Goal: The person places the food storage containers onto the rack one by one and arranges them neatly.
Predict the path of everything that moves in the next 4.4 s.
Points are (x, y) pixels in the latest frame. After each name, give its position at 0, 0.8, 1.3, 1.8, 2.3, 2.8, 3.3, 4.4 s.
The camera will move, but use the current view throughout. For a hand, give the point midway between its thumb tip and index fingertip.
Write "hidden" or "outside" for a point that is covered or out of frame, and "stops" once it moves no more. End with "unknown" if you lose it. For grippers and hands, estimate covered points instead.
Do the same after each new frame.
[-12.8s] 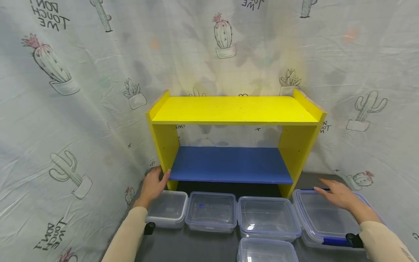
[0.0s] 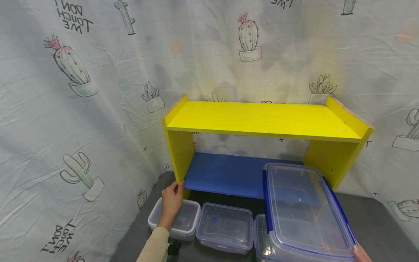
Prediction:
large clear container with dark blue latches: hidden hidden hidden (287, 193) (280, 189) (268, 183) (252, 180) (232, 172)

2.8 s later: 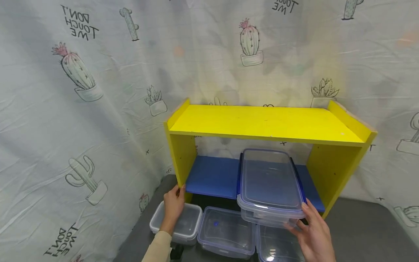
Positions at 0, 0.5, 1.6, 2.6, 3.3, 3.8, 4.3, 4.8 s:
large clear container with dark blue latches: (270, 187) (254, 183) (234, 175) (215, 169) (209, 168) stops
right hand: (306, 203) (287, 196) (263, 186) (238, 178) (230, 177) (237, 189) (244, 203) (255, 217)

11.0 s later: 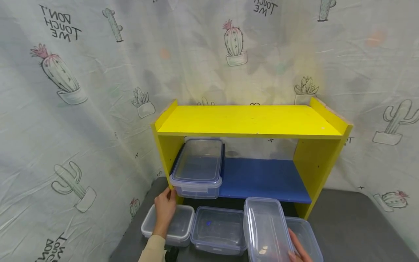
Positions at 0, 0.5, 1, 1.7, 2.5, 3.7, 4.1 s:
small clear rectangular lidded container: hidden (268, 221) (265, 207) (260, 195) (256, 187) (246, 177) (241, 175)

